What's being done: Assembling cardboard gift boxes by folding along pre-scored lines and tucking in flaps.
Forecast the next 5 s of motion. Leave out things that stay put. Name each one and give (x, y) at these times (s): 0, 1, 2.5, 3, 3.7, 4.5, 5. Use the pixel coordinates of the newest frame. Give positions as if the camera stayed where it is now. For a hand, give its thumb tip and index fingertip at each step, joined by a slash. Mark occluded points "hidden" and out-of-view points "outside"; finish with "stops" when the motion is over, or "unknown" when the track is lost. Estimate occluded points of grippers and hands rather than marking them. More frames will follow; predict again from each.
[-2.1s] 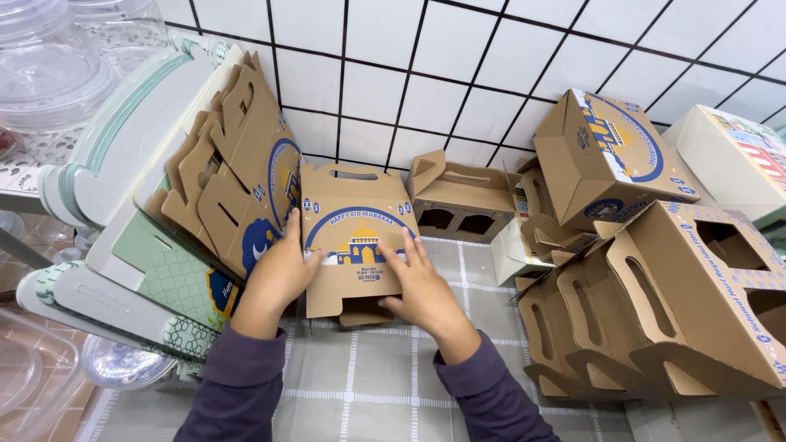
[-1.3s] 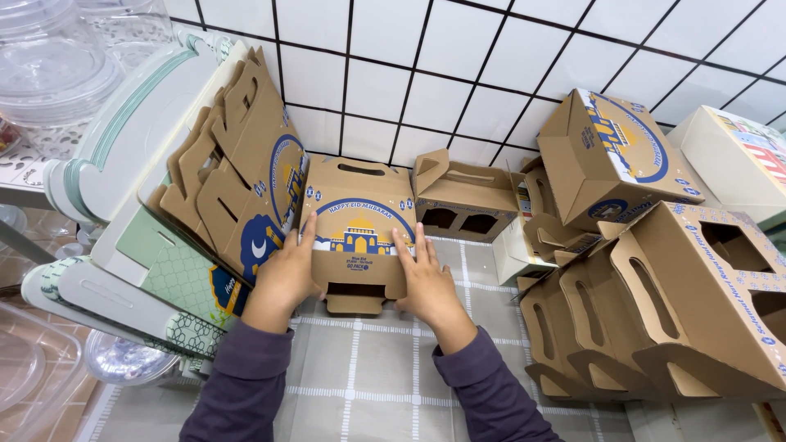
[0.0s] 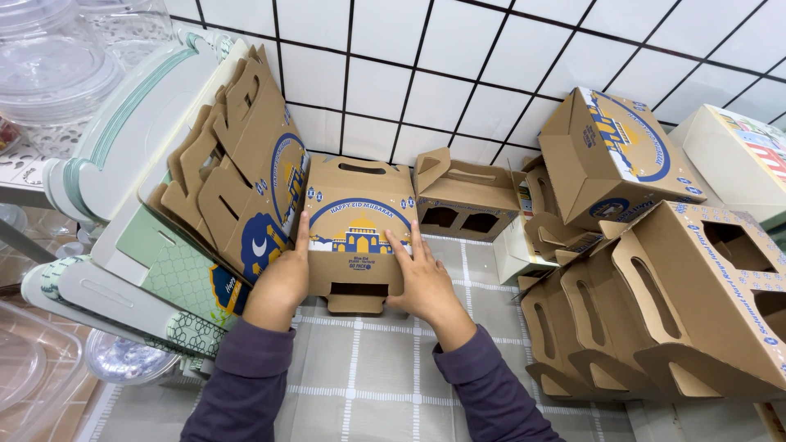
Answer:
left hand: (298, 298)/(298, 219) (292, 285)/(299, 213) (307, 230)/(305, 193) (297, 228)/(294, 202) (296, 238)/(309, 226) (315, 233)/(286, 190) (328, 225)/(295, 184)
right hand: (394, 302)/(389, 232) (384, 309)/(410, 222) (390, 274)/(411, 232) (385, 261)/(413, 231) (393, 270)/(409, 242) (377, 283)/(410, 236) (439, 240)/(428, 201)

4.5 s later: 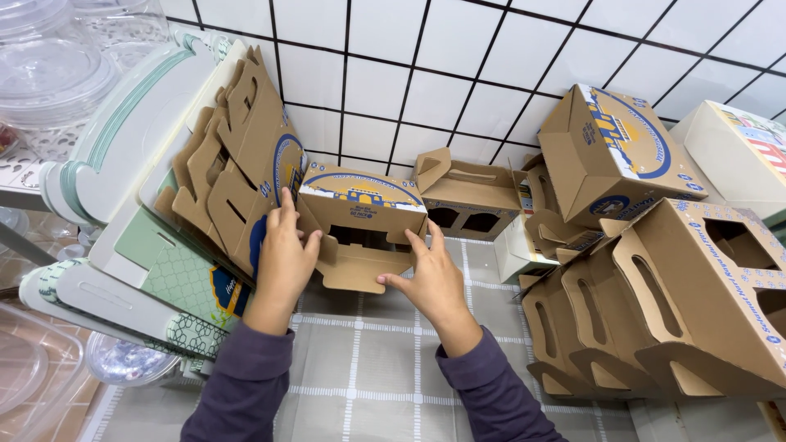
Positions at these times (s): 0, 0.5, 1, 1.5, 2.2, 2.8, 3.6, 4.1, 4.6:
brown cardboard gable gift box with blue and yellow mosque print: (362, 226) (362, 222) (365, 172) (384, 179) (373, 178) (382, 183) (376, 201) (375, 202) (382, 187)
left hand: (314, 233)/(284, 190) (327, 225)/(294, 184) (325, 179)/(279, 126) (339, 199)/(360, 171) (354, 199)/(341, 172) (351, 216)/(356, 195) (351, 210)/(329, 207) (348, 209)/(270, 152) (358, 200)/(288, 128)
right hand: (377, 283)/(409, 236) (438, 239)/(427, 201) (409, 185)/(458, 138) (415, 196)/(473, 145) (459, 188)/(425, 182) (426, 191)/(426, 186) (417, 190)/(426, 222) (407, 194)/(458, 164) (412, 193)/(460, 149)

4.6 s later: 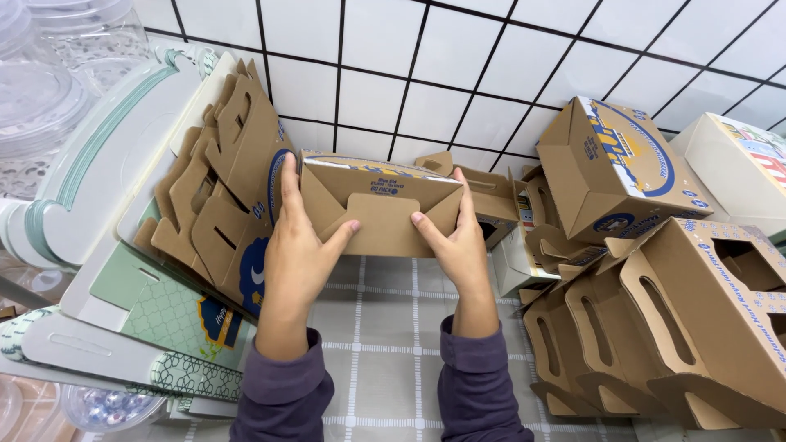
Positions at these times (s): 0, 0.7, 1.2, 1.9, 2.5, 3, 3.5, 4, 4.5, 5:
brown cardboard gable gift box with blue and yellow mosque print: (379, 209) (377, 211) (380, 226) (369, 258) (366, 267) (367, 251) (370, 271) (371, 272) (371, 271) (371, 279)
left hand: (355, 224)/(279, 149) (352, 225)/(280, 147) (349, 290)/(293, 162) (354, 245)/(310, 195) (328, 231)/(296, 212) (317, 231)/(301, 170) (347, 246)/(341, 218) (324, 260)/(325, 256) (322, 253)/(318, 200) (324, 252)/(327, 223)
right hand: (411, 214)/(460, 166) (400, 217)/(464, 162) (393, 259)/(464, 168) (410, 252)/(441, 190) (407, 241)/(422, 207) (422, 240)/(435, 223) (413, 254)/(415, 242) (426, 249)/(421, 245) (424, 250)/(425, 203) (415, 247)/(411, 224)

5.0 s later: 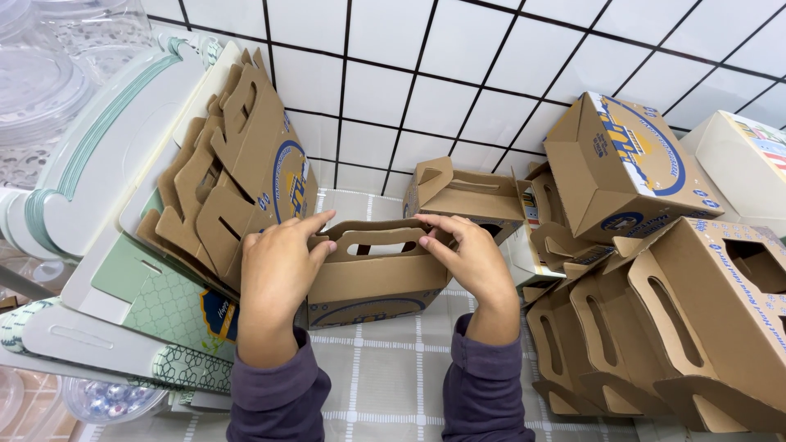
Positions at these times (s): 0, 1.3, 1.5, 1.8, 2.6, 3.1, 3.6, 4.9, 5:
left hand: (328, 245)/(332, 216) (328, 237)/(325, 222) (328, 237)/(323, 225) (328, 235)/(322, 225) (328, 240)/(323, 230) (359, 231)/(355, 223) (356, 235)/(356, 231) (294, 228)/(302, 207) (298, 231)/(309, 206)
right hand: (420, 241)/(416, 218) (433, 234)/(434, 225) (432, 234)/(430, 226) (428, 234)/(428, 231) (417, 234)/(415, 231) (417, 231)/(417, 230) (416, 235)/(416, 232) (367, 240)/(366, 236) (368, 240)/(366, 236)

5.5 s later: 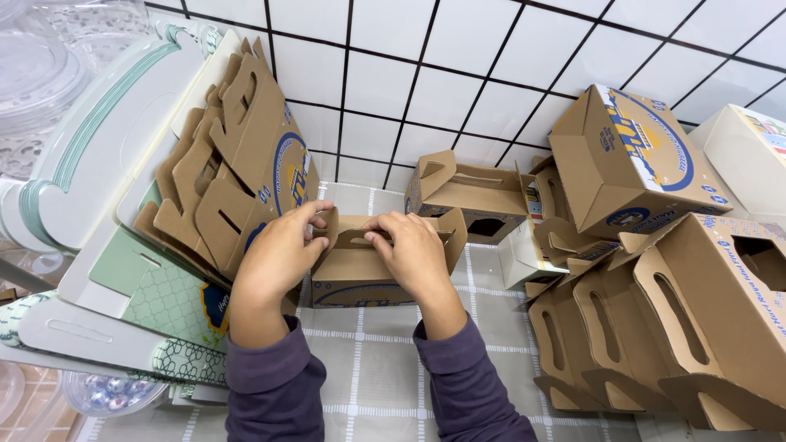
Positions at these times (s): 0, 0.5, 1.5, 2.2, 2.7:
left hand: (321, 244)/(330, 207) (333, 246)/(337, 212) (375, 205)/(388, 201) (396, 227)/(399, 227) (397, 228)/(399, 227)
right hand: (368, 236)/(367, 233) (369, 235)/(366, 233) (471, 239)/(465, 220) (442, 249)/(441, 219) (425, 244)/(426, 223)

